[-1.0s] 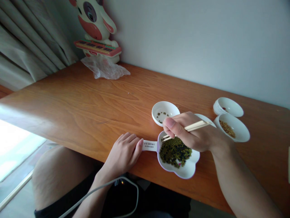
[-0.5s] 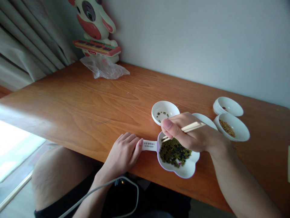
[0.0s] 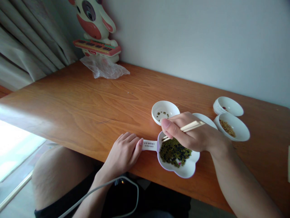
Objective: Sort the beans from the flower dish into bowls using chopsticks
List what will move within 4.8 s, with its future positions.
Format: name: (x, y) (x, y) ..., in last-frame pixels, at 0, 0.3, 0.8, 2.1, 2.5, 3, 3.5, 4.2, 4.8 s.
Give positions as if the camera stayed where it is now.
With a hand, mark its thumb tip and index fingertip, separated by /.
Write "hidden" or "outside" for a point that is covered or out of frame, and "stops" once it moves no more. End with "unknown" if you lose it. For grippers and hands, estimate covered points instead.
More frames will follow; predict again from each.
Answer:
pair of wooden chopsticks: (184, 130) (183, 130) (191, 127) (194, 127) (185, 130) (184, 131) (185, 130) (188, 129) (184, 130)
right hand: (159, 126)/(177, 138) (160, 125)/(174, 138) (167, 119)/(178, 137) (168, 116)/(179, 137) (163, 123)/(176, 137) (161, 125)/(176, 138) (162, 124)/(176, 138) (164, 119)/(176, 138) (162, 123)/(174, 138)

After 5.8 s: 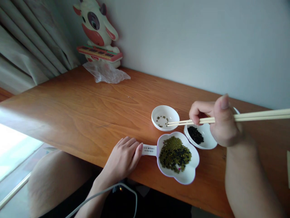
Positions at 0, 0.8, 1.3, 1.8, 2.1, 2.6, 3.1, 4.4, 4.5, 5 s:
pair of wooden chopsticks: (224, 119) (234, 145) (231, 206) (209, 205) (209, 205) (207, 202) (208, 206) (252, 175) (243, 175) (225, 158)
left hand: (142, 147)/(138, 157) (142, 147)/(138, 156) (142, 146)/(137, 156) (142, 146)/(138, 156) (142, 146)/(138, 156) (142, 146)/(138, 156) (142, 147)/(138, 156) (149, 153)/(140, 151) (146, 164)/(137, 152) (152, 145)/(139, 149)
right hand: (218, 99)/(199, 127) (235, 128)/(208, 140) (240, 194)/(220, 196) (209, 199)/(202, 196) (210, 199)/(201, 192) (208, 195)/(201, 193) (211, 201)/(202, 198) (242, 153)/(219, 168) (238, 155)/(215, 169) (233, 144)/(207, 157)

